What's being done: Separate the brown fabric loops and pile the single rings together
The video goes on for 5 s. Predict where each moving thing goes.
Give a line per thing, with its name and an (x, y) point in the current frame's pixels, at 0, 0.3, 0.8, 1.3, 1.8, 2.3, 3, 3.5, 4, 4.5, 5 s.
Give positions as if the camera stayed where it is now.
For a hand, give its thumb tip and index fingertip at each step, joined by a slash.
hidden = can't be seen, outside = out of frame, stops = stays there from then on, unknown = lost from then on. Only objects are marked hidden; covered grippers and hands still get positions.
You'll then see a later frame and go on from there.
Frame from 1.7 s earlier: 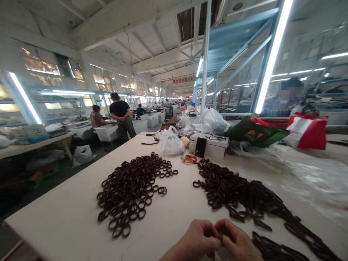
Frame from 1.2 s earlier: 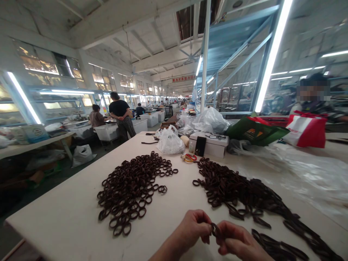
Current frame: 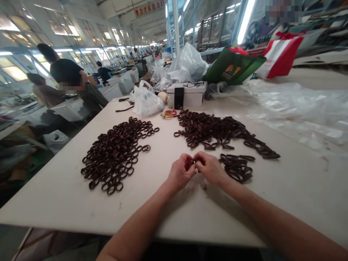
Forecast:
brown fabric loop: (194, 162) (190, 162) (184, 157) (145, 147) stops
brown fabric loop: hidden hidden hidden (207, 147) (194, 159) (196, 161) (197, 163) (192, 158) (148, 146) (153, 143) (153, 143)
brown fabric loop: hidden hidden hidden hidden hidden hidden hidden hidden (217, 161) (207, 160) (198, 154)
left hand: (193, 165)/(192, 162) (188, 163)/(187, 161) (180, 157)/(176, 155) (170, 148)/(164, 141) (196, 161)/(191, 161) (192, 164)/(190, 163) (192, 165)/(191, 163) (185, 162)/(185, 160) (149, 142)/(144, 142) (179, 152)/(176, 147) (188, 159)/(187, 154)
right hand: (198, 163)/(193, 162) (194, 164)/(192, 165) (194, 158)/(196, 158) (211, 149)/(210, 150) (196, 162)/(194, 159) (194, 163)/(193, 162) (195, 164)/(198, 163) (195, 161)/(194, 161) (221, 154)/(220, 153) (212, 158)/(211, 157) (209, 150)/(206, 147)

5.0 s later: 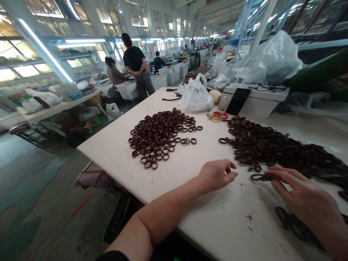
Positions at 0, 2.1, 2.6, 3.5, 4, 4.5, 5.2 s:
brown fabric loop: (260, 177) (245, 181) (235, 176) (189, 141) stops
brown fabric loop: hidden hidden hidden (301, 180) (251, 181) (244, 176) (246, 179)
left hand: (237, 175)/(236, 169) (240, 184)/(240, 181) (231, 175)/(232, 173) (229, 164)/(225, 157) (256, 188)/(248, 184) (241, 178)/(238, 175) (239, 181)/(239, 178)
right hand: (273, 178)/(267, 172) (246, 185)/(249, 187) (247, 184)/(243, 182) (305, 181)/(299, 180) (251, 178)/(248, 175) (250, 183)/(246, 179) (249, 181)/(251, 180)

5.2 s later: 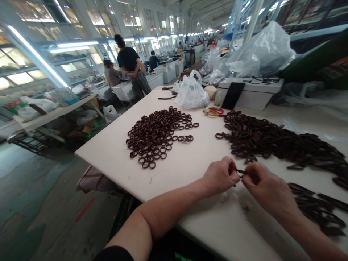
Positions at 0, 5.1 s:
left hand: (234, 174)/(235, 171) (205, 151)/(207, 149)

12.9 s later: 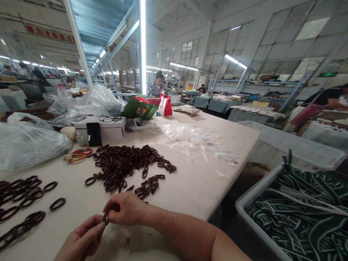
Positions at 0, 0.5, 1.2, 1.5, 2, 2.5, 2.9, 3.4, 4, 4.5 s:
brown fabric loop: (105, 217) (97, 220) (103, 210) (25, 220) stops
brown fabric loop: hidden hidden hidden hidden hidden (112, 212) (114, 209) (105, 213) (113, 205) (109, 207)
left hand: (107, 222)/(106, 226) (99, 220)/(97, 219) (96, 215)/(93, 217) (7, 230)/outside (76, 212)/(75, 207) (108, 218)/(105, 219) (111, 220)/(107, 221) (92, 220)/(96, 215) (102, 217)/(104, 212) (100, 221)/(103, 211)
right hand: (108, 219)/(101, 215) (102, 226)/(99, 221) (108, 211)/(106, 210) (140, 173)/(135, 174) (145, 167)/(143, 167) (111, 214)/(109, 217) (113, 210)/(105, 214) (105, 217)/(106, 220) (116, 205)/(114, 206) (110, 208)/(110, 210)

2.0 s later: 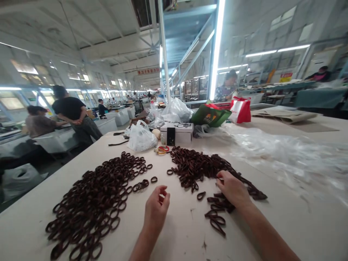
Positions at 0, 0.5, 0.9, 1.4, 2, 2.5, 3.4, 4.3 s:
brown fabric loop: hidden (189, 210) (189, 207) (184, 206) (188, 204) (186, 203) (145, 183) (145, 183)
left hand: (169, 194)/(167, 189) (189, 213)/(186, 212) (191, 216)/(186, 214) (177, 207)/(179, 204) (182, 209)/(183, 205) (181, 211)/(183, 204) (178, 200)/(173, 187) (189, 205)/(182, 203)
right hand: (219, 180)/(217, 180) (191, 211)/(189, 213) (191, 208)/(185, 208) (188, 211)/(187, 214) (191, 204)/(189, 205) (189, 205)/(188, 206) (209, 183)/(207, 182) (188, 202)/(186, 198)

